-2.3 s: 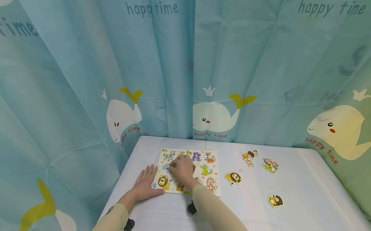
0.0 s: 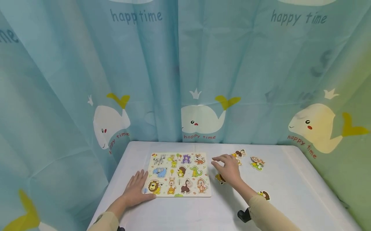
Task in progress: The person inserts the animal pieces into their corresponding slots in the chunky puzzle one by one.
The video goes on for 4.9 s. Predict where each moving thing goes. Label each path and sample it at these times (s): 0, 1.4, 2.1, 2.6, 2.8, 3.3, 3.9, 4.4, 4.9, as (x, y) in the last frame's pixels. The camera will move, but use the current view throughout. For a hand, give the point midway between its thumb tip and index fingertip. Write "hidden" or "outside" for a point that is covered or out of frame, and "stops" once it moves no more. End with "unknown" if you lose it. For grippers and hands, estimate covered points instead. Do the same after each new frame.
brown hedgehog puzzle piece: (263, 196) (263, 197) (263, 197) (263, 195) (262, 194) (260, 193) (260, 194) (259, 193) (255, 187)
right hand: (212, 162) (264, 197) (264, 198) (265, 197) (264, 196) (261, 196) (261, 196) (260, 195) (256, 188)

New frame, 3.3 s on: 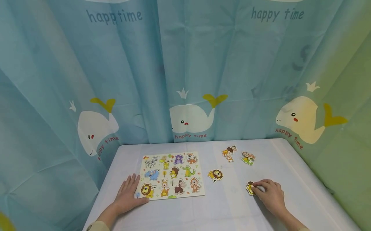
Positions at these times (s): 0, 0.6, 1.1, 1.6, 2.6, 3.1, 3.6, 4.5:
brown hedgehog puzzle piece: (252, 187) (252, 188) (251, 188) (247, 182) (187, 169) (176, 171) stops
right hand: (253, 190) (253, 190) (253, 190) (248, 182) (187, 169) (177, 170) (174, 171) (174, 172)

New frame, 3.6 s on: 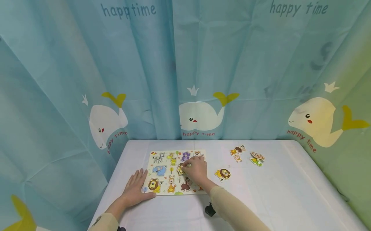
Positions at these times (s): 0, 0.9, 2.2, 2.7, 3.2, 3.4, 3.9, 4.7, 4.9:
right hand: (182, 169) (181, 170) (181, 170) (181, 170) (187, 161) (193, 158) (205, 156) (252, 160) (259, 162)

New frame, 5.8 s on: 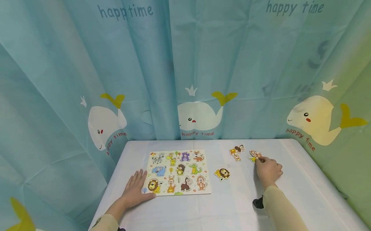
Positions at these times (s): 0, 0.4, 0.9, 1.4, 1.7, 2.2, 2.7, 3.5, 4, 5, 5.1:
green crocodile puzzle piece: (256, 160) (257, 161) (258, 163) (251, 163) (246, 163) (234, 162) (219, 161) (200, 165) (197, 167) stops
right hand: (261, 161) (262, 162) (264, 166) (255, 165) (249, 163) (236, 163) (220, 161) (201, 164) (197, 168) (195, 170) (195, 170)

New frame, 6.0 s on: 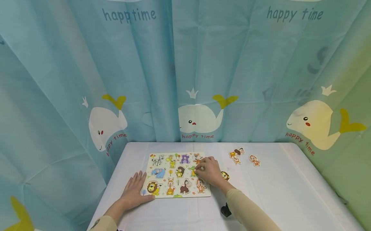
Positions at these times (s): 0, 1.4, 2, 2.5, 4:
right hand: (195, 172) (195, 173) (196, 172) (216, 164) (224, 178)

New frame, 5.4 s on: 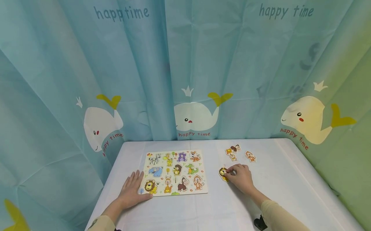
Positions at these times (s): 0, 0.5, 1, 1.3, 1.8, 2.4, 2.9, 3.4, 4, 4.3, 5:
lion puzzle piece: (224, 173) (224, 173) (218, 169) (200, 169) (174, 174) (155, 183) (150, 185) stops
right hand: (226, 175) (226, 175) (219, 170) (201, 170) (175, 174) (156, 183) (151, 185) stops

